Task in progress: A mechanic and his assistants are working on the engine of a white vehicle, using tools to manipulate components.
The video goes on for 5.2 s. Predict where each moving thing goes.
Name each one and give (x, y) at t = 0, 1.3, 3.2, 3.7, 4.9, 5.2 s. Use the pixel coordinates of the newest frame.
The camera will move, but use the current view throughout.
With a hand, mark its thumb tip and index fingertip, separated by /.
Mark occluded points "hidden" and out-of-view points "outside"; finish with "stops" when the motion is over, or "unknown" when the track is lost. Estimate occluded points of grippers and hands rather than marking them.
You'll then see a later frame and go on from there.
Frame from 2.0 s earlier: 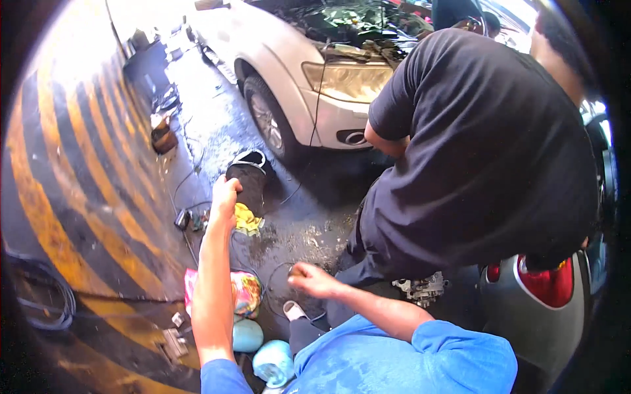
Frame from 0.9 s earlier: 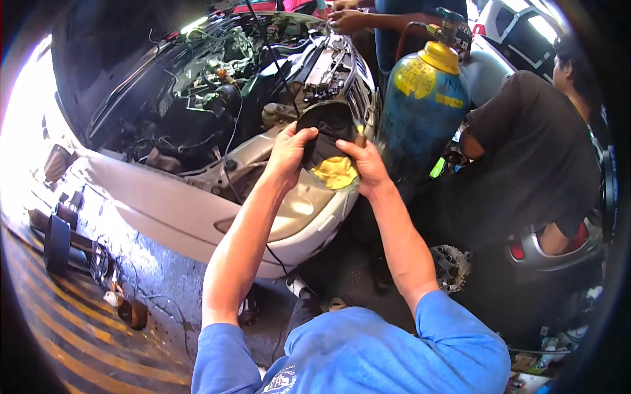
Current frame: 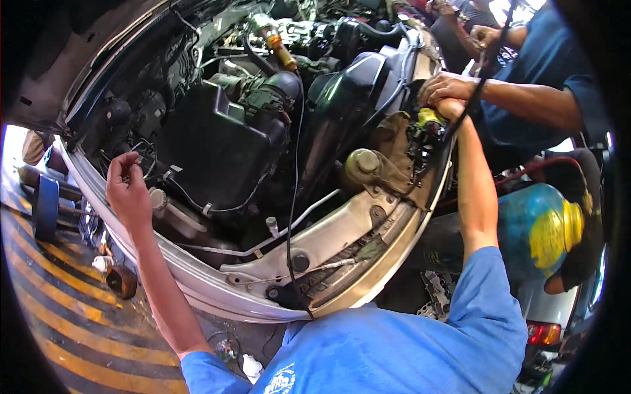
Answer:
black and yellow cloth cap: (428, 114) (365, 24) hidden hidden hidden hidden
brown-handled screwdriver: hidden (240, 68) (205, 38) (203, 61) hidden hidden
black wired sensor connector: (279, 115) hidden (268, 113) (263, 119) (277, 111) (280, 107)
left hand: (131, 165)/(133, 157) (260, 102)/(265, 105) (204, 58)/(216, 59) (199, 90)/(208, 90) (203, 84)/(208, 87) (204, 81)/(210, 83)
right hand: (421, 97)/(420, 99) (226, 21)/(229, 44) (275, 107)/(272, 122) (269, 112)/(264, 127) (280, 106)/(277, 121) (280, 102)/(275, 119)

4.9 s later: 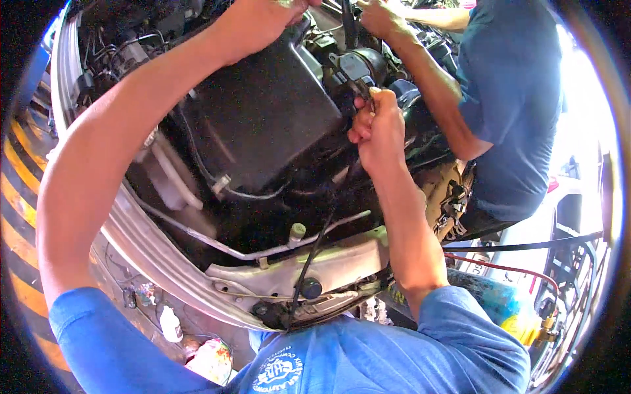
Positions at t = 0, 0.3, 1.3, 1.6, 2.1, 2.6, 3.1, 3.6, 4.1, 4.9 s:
brown-handled screwdriver: hidden hidden outside outside (406, 8) (383, 10) (380, 10) (379, 8) (384, 6) (361, 29)
black wired sensor connector: (363, 91) (370, 90) (378, 113) (358, 172) (371, 102) stops
left hand: (309, 3)/(312, 10) (317, 1)/(322, 8) outside/(308, 1) outside/(351, 18) (383, 30)/(389, 39) (367, 33)/(370, 40) (363, 33)/(368, 39) (363, 39)/(363, 42) (385, 22)/(387, 32) (380, 10)/(386, 22)
right hand: (375, 90)/(359, 103) (380, 87)/(360, 100) (402, 117)/(381, 114) (383, 177)/(380, 164) outside outside outside outside outside outside

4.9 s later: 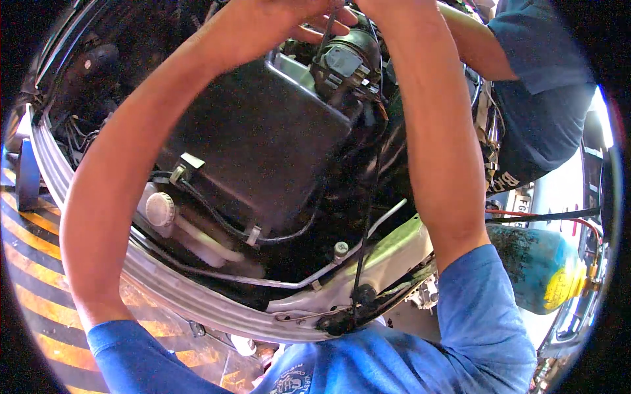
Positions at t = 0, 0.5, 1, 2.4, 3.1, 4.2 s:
brown-handled screwdriver: (330, 22) (332, 26) outside outside outside outside
left hand: outside/(354, 1) outside/(356, 6) (355, 8)/(361, 12) outside/(361, 1) (382, 8)/(379, 9) outside/(344, 3)

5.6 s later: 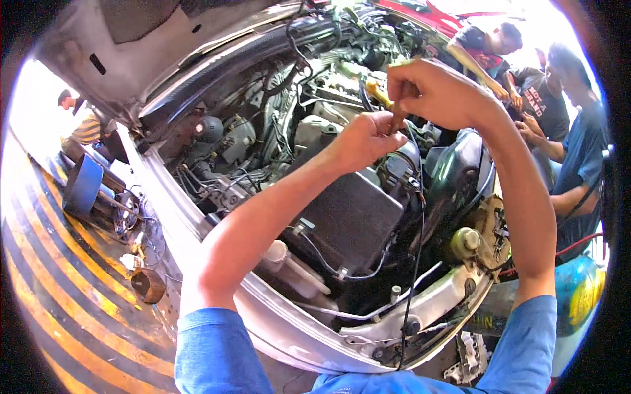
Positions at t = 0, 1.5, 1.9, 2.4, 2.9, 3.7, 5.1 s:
brown-handled screwdriver: (398, 113) (422, 111) (431, 116) (429, 118) (431, 125) (416, 125) (411, 116)
left hand: (405, 137)/(405, 133) (377, 164)/(371, 160) (379, 141)/(375, 147) (369, 126)/(376, 130) (359, 129)/(367, 132) (405, 155)/(400, 152) (412, 149)/(406, 152)
right hand: (406, 98)/(407, 98) (454, 61)/(428, 58) (450, 65)/(427, 77) (447, 67)/(427, 80) (444, 67)/(426, 87) (433, 73)/(425, 93) (396, 92)/(401, 98)

